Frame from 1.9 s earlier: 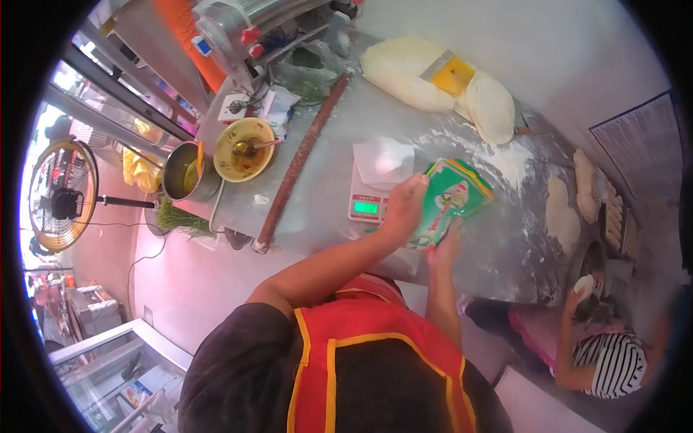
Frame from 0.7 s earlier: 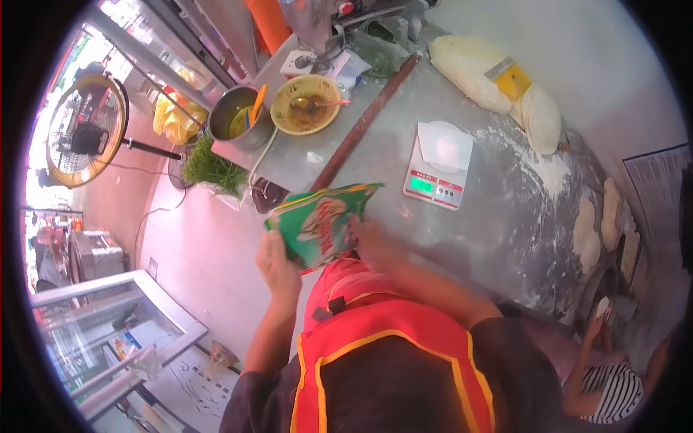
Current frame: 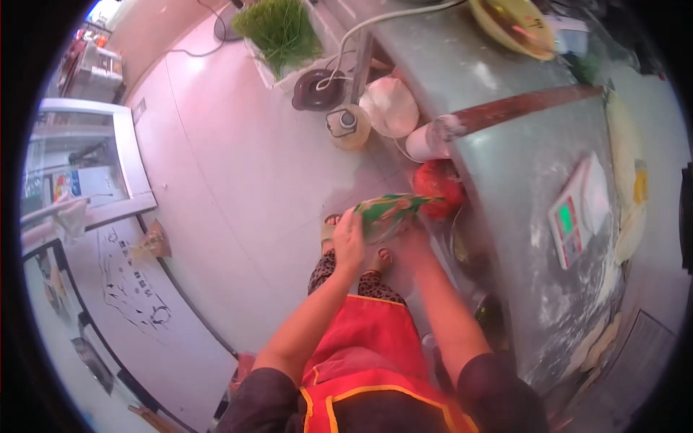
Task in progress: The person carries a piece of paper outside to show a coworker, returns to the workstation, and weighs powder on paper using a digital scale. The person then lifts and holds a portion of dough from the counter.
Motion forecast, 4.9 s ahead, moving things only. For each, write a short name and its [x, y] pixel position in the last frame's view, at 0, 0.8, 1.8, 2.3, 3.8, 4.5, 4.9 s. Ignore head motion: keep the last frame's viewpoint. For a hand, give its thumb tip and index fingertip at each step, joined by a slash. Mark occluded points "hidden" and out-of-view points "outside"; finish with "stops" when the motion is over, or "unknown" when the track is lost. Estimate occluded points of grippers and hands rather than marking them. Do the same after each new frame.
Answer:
green plastic powder bag: [388, 214] [488, 162] hidden hidden hidden hidden hidden
left hand: [362, 214]/[362, 210] [476, 162]/[479, 156] [344, 167]/[346, 160] [360, 169]/[362, 161] [526, 283]/[522, 269] [600, 173]/[593, 167] [591, 173]/[590, 168]
right hand: [394, 227]/[400, 216] [489, 164]/[497, 159] [476, 133]/[481, 132] [465, 135]/[469, 133] [559, 309]/[559, 299] [611, 218]/[605, 213] [606, 218]/[601, 214]

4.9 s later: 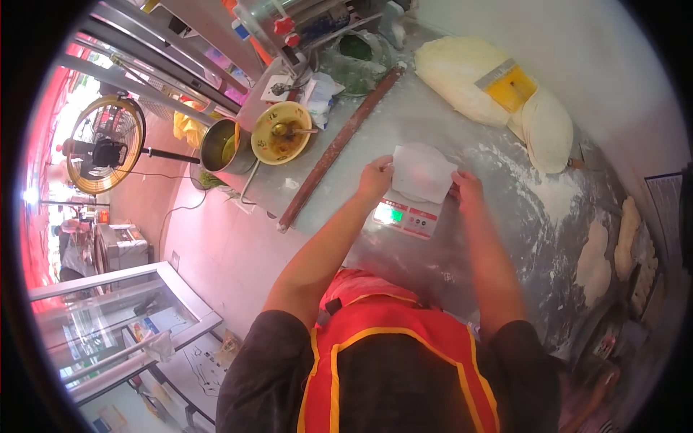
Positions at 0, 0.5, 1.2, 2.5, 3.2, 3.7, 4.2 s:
white sheet with powder: [422, 173] [409, 195] [302, 285] [151, 297] [105, 250] [96, 219] [92, 196]
left hand: [391, 167]/[395, 160] [379, 187]/[384, 181] [286, 278]/[294, 273] [148, 309]/[151, 306] [108, 257]/[110, 254] [98, 233]/[99, 230] [94, 216]/[95, 214]
right hand: [453, 171]/[451, 171] [444, 191]/[442, 192] [346, 258]/[345, 259] [165, 273]/[168, 273] [110, 238]/[111, 239] [99, 210]/[100, 211] [95, 188]/[96, 189]

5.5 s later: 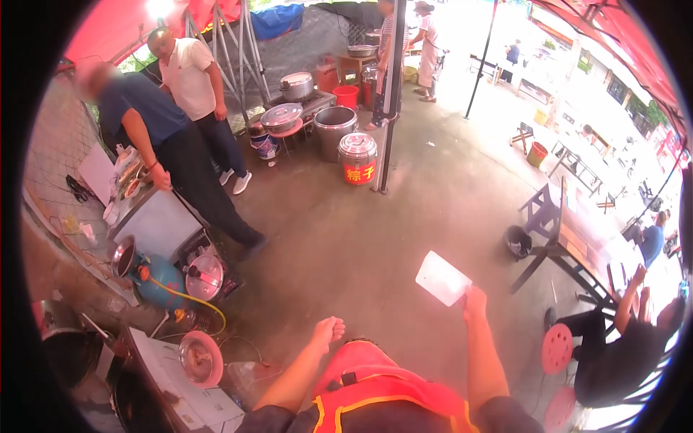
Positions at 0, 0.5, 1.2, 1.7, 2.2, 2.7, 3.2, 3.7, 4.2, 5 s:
white sheet with powder: [443, 278] [447, 162] [433, 101] [419, 80] [409, 72] [402, 70] [399, 65] [399, 65] [399, 65] hidden
left hand: [333, 318]/[341, 322] [385, 178]/[390, 183] [413, 114]/[417, 117] [405, 93]/[407, 96] [399, 88]/[401, 91] [394, 88]/[396, 91] [400, 92]/[401, 95] [414, 103]/[415, 105] [427, 118]/[427, 120] [467, 264]/[465, 262]
right hand: [468, 285]/[463, 285] [466, 169]/[462, 172] [444, 103]/[442, 105] [428, 82]/[427, 83] [416, 71]/[415, 73] [408, 69]/[407, 70] [407, 65]/[406, 67] [418, 93]/[417, 95] [456, 127]/[455, 128] [392, 187]/[392, 187]

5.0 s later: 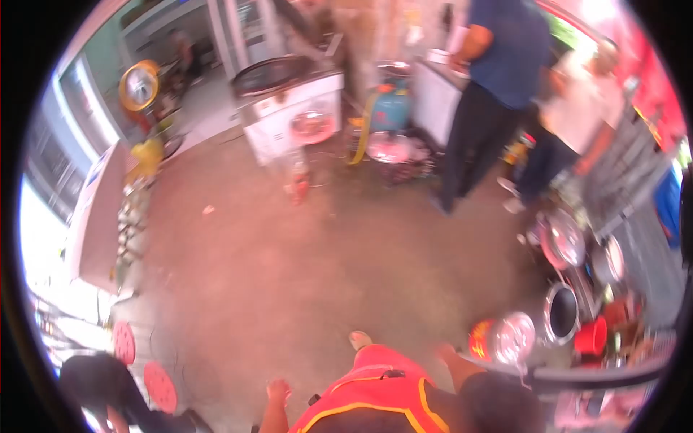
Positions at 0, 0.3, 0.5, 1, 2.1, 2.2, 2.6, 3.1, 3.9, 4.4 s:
left hand: [281, 379]/[285, 379] [254, 384]/[252, 384] [235, 338]/[236, 339] [186, 198]/[186, 195] [184, 96]/[185, 97] [182, 106]/[182, 106] [181, 104]/[181, 106] [181, 75]/[181, 76] [173, 79]/[174, 80] [164, 64]/[164, 65]
right hand: [430, 351]/[432, 353] [361, 258]/[362, 261] [299, 207]/[303, 211] [265, 169]/[267, 171] [218, 84]/[219, 84] [211, 77]/[213, 77] [205, 68]/[206, 68] [215, 65]/[216, 65] [189, 62]/[189, 63] [172, 62]/[171, 62]

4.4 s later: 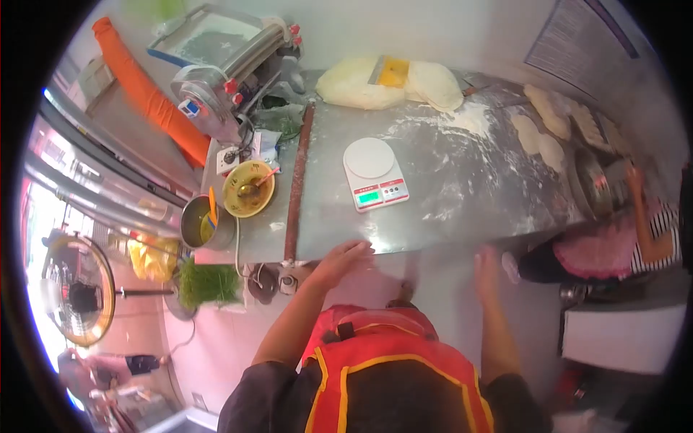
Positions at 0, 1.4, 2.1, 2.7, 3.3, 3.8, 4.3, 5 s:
white sheet with powder: hidden [181, 373] [181, 373] [181, 373] [181, 373] [338, 232] [332, 228] [331, 232]
left hand: [364, 247]/[371, 248] [401, 229]/[396, 228] [414, 239]/[409, 241] [362, 279]/[364, 276] [371, 280]/[365, 276] [352, 255]/[341, 253] [355, 257]/[337, 259] [330, 263]/[331, 260]
right hand: [480, 256]/[484, 247] [446, 164]/[440, 155] [434, 196]/[425, 190] [420, 181]/[412, 178] [367, 221]/[363, 228] [358, 217]/[356, 221] [359, 217]/[356, 220] [378, 215]/[373, 218]

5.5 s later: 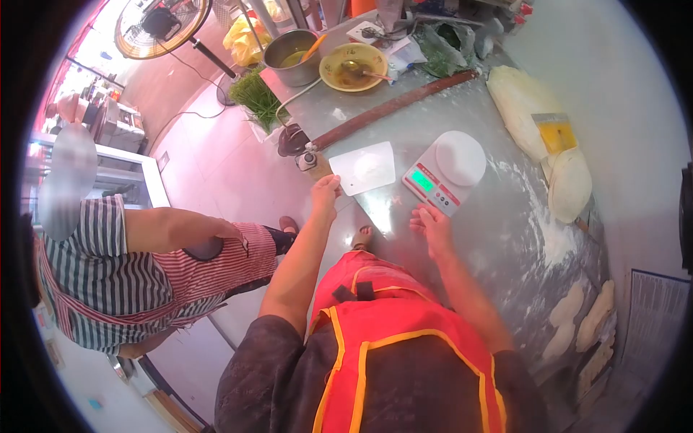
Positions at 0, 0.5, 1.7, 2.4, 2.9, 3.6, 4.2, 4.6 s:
white sheet with powder: [363, 168] [393, 160] [378, 152] [367, 155] [373, 159] [389, 149] [386, 142] [395, 144]
left hand: [338, 176]/[340, 177] [364, 166]/[366, 167] [357, 169]/[359, 171] [358, 174]/[362, 177] [363, 177]/[367, 182] [367, 176]/[371, 182] [346, 161]/[353, 167] [348, 160]/[354, 165]
right hand: [423, 211]/[418, 206] [441, 213]/[435, 207] [416, 201]/[416, 193] [394, 215]/[394, 206] [397, 192]/[393, 190] [400, 178]/[399, 181] [403, 174]/[403, 176] [409, 175]/[407, 179]

